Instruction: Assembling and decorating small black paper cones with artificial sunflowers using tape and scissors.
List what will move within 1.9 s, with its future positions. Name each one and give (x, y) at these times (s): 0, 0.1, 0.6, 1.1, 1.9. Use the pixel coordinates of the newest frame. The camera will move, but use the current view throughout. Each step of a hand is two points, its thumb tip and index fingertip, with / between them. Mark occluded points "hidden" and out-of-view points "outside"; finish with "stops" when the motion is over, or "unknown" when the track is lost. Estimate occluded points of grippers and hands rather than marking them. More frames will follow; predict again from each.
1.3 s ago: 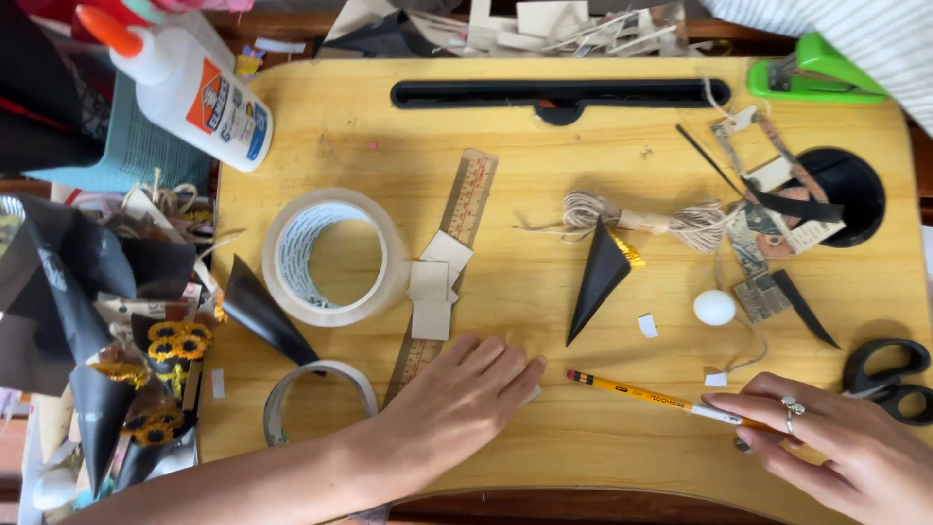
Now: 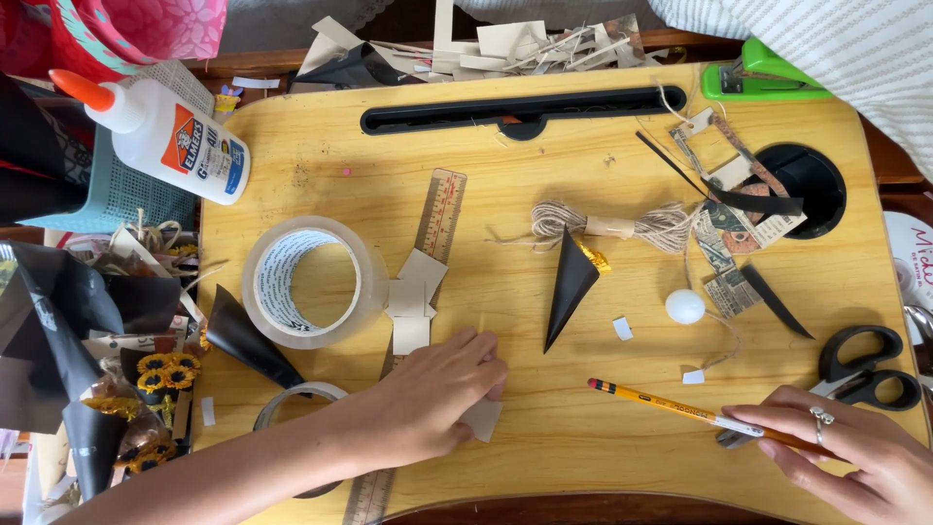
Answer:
yellow pencil: (700, 414) (702, 414) (693, 408) (692, 411) (699, 384)
small beige cardboard piece: (483, 419) (480, 422) (509, 298) (530, 299) (546, 391)
left hand: (462, 426)/(481, 404) (462, 417)/(477, 411) (517, 324)/(519, 270) (516, 316)/(538, 273) (542, 387)/(556, 368)
right hand: (771, 449)/(725, 405) (772, 449)/(727, 405) (755, 441)/(715, 401) (754, 444)/(712, 401) (761, 427)/(726, 380)

